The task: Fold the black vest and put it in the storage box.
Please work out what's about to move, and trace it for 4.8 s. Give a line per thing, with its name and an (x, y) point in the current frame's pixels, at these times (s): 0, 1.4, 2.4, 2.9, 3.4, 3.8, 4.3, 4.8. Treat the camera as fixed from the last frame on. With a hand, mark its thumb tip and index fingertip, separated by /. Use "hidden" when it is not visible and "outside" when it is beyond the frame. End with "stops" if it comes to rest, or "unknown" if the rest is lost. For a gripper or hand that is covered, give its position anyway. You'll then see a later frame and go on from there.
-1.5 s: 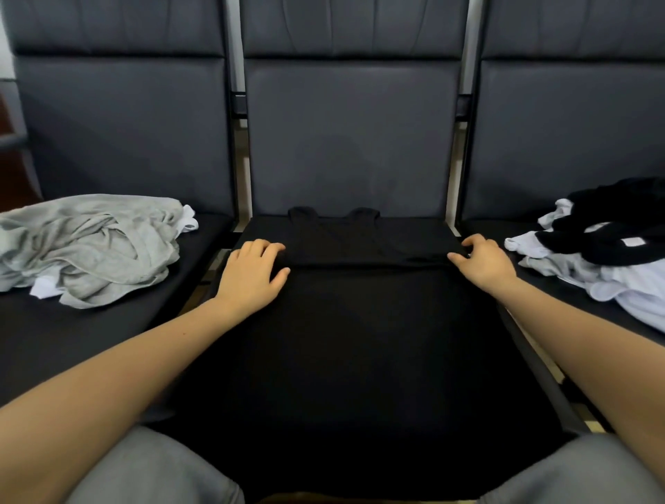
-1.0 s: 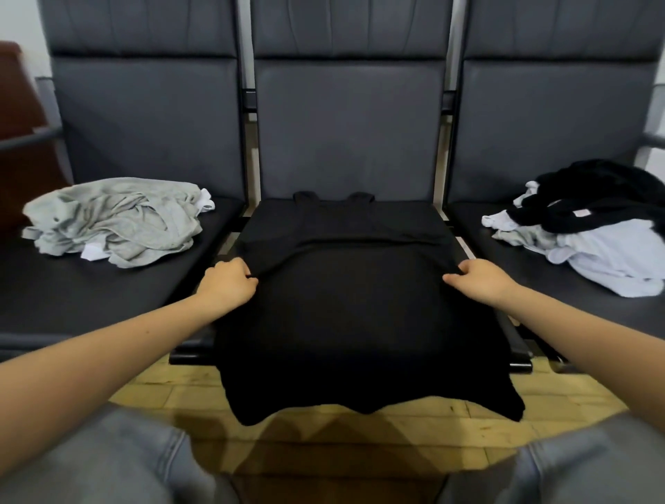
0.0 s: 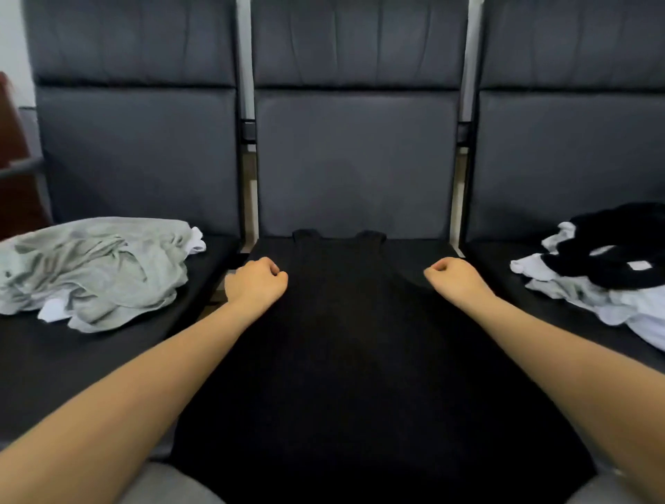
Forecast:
black vest: (359, 358) (373, 413) (354, 361) (355, 340) (356, 330) (356, 342) (351, 337) (349, 344)
left hand: (281, 271)/(278, 271) (312, 397)/(306, 367) (302, 243)/(290, 239) (315, 252)/(300, 231) (273, 319)/(240, 296) (247, 332)/(240, 341) (199, 346)/(201, 333) (301, 388)/(297, 391)
right hand: (426, 271)/(427, 281) (410, 379)/(419, 364) (400, 249)/(412, 254) (390, 254)/(402, 237) (363, 327)/(358, 316) (359, 402)/(350, 376) (358, 394)/(349, 375) (343, 468)/(343, 420)

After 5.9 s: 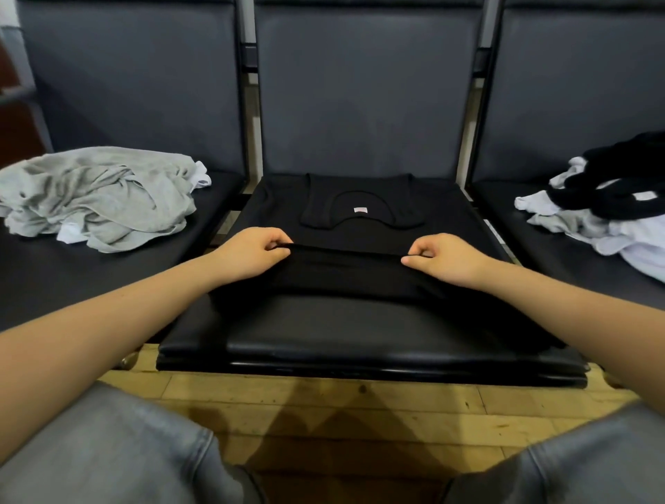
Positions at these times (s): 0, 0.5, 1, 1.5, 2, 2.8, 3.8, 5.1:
black vest: (359, 249) (363, 247) (365, 244) (363, 243) (362, 247) (369, 246) (360, 251) (359, 234)
left hand: (287, 250)/(291, 250) (305, 271)/(316, 256) (289, 264)/(281, 267) (264, 251)/(269, 246) (250, 218)/(259, 220) (250, 224)/(250, 226) (213, 189)/(217, 199) (237, 232)/(218, 235)
right hand: (401, 259)/(411, 265) (406, 286)/(407, 271) (420, 287)/(443, 286) (430, 263)/(441, 253) (458, 258)/(467, 263) (546, 222)/(532, 219) (516, 195)/(513, 201) (464, 248)/(479, 258)

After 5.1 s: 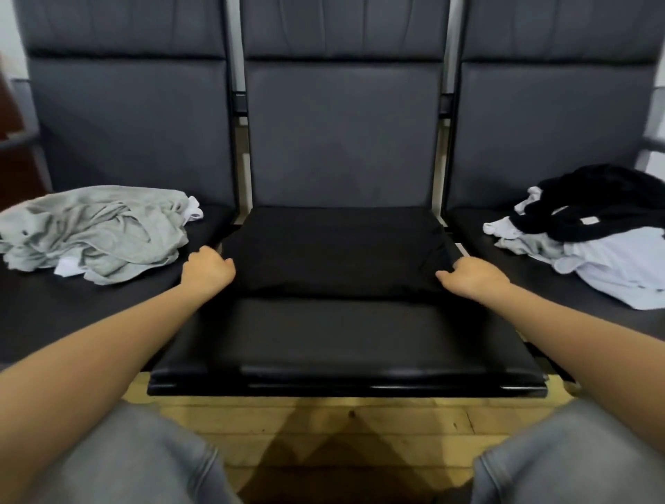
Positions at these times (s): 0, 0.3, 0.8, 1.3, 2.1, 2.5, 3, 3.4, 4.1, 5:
black vest: (341, 260) (340, 263) (345, 266) (347, 268) (348, 268) (351, 269) (325, 264) (306, 272) (338, 264) (325, 275)
left hand: (227, 260)/(209, 264) (213, 255)/(206, 270) (237, 260)/(236, 246) (303, 261)/(298, 245) (302, 260)/(299, 246) (304, 260)/(300, 246) (270, 249)/(277, 246) (270, 248)/(280, 258) (317, 253)/(309, 250) (313, 241)/(312, 253)
right hand: (437, 270)/(452, 279) (459, 262)/(469, 277) (468, 263)/(475, 274) (473, 259)/(476, 265) (463, 246)/(464, 265) (428, 258)/(449, 260) (374, 214)/(374, 215) (324, 222)/(316, 233) (361, 248)/(383, 241) (333, 237)/(328, 242)

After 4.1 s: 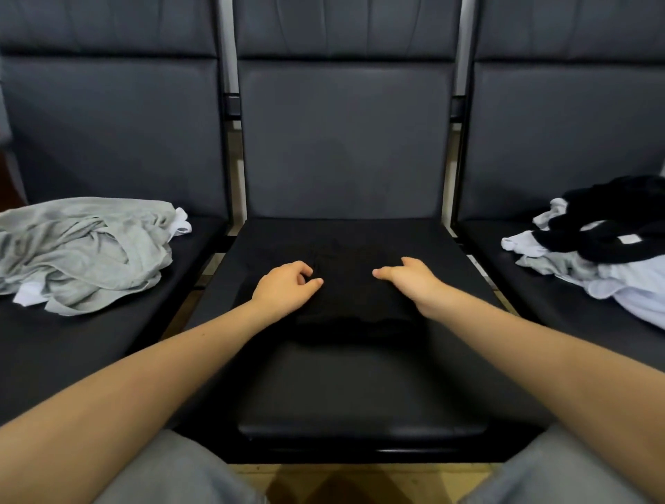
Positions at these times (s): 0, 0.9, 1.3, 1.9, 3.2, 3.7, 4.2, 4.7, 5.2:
black vest: (343, 289) (329, 305) (326, 304) (286, 285) outside outside outside outside hidden
left hand: (319, 275)/(310, 271) (314, 263)/(314, 276) (286, 257)/(297, 271) (269, 239)/(263, 243) outside unknown
right hand: (369, 270)/(393, 261) (338, 261)/(332, 266) (350, 270)/(365, 266) (342, 265)/(353, 290) (6, 266)/(34, 292) outside outside outside (66, 216)/(90, 241)

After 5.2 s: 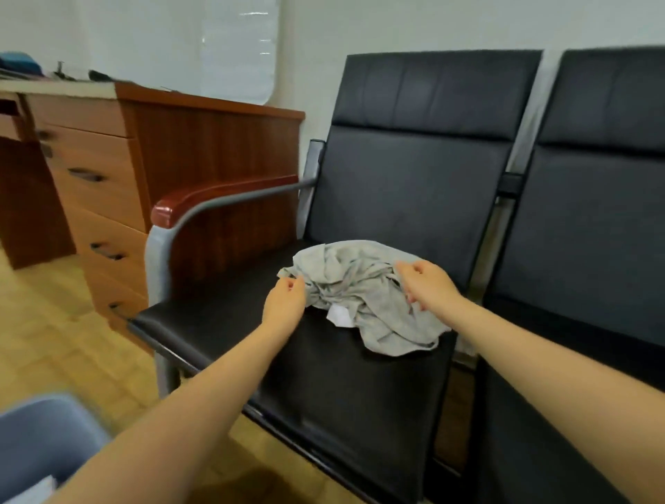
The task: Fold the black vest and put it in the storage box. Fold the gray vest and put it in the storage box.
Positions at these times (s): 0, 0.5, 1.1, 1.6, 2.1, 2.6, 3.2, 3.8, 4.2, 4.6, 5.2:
gray vest: (369, 291) (362, 288) (609, 184) outside outside (664, 462) (655, 456) (639, 455) outside (651, 446) outside
left hand: (297, 278)/(302, 292) (296, 271)/(307, 286) outside/(628, 125) (624, 304)/(615, 325) outside outside outside/(663, 403) (640, 366)/(628, 377) (644, 345)/(658, 362) (637, 336)/(648, 352) outside
right hand: (396, 262)/(402, 287) (342, 235)/(344, 245) outside outside outside outside outside outside outside outside outside

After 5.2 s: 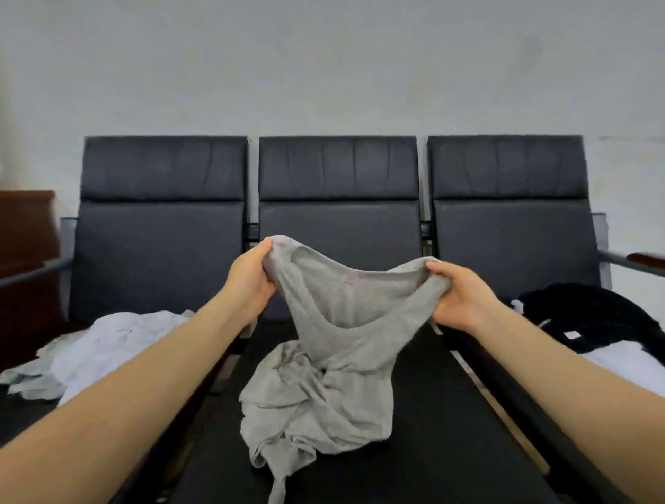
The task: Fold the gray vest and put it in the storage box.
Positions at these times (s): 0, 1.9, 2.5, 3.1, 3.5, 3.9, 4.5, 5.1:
gray vest: (327, 369) (335, 415) (339, 426) (340, 423) (342, 421) (345, 415) (350, 422) (350, 432)
left hand: (270, 234)/(283, 238) (285, 304)/(282, 312) (267, 357)/(262, 366) (220, 332)/(229, 335) (252, 337)/(239, 343) (260, 383)/(230, 405) (182, 418)/(185, 436) (247, 419)/(231, 412)
right hand: (421, 259)/(414, 262) (370, 304)/(371, 302) (393, 360)/(411, 370) (425, 323)/(425, 323) (422, 335)/(429, 329) (431, 389)/(449, 397) (505, 394)/(519, 421) (464, 402)/(470, 416)

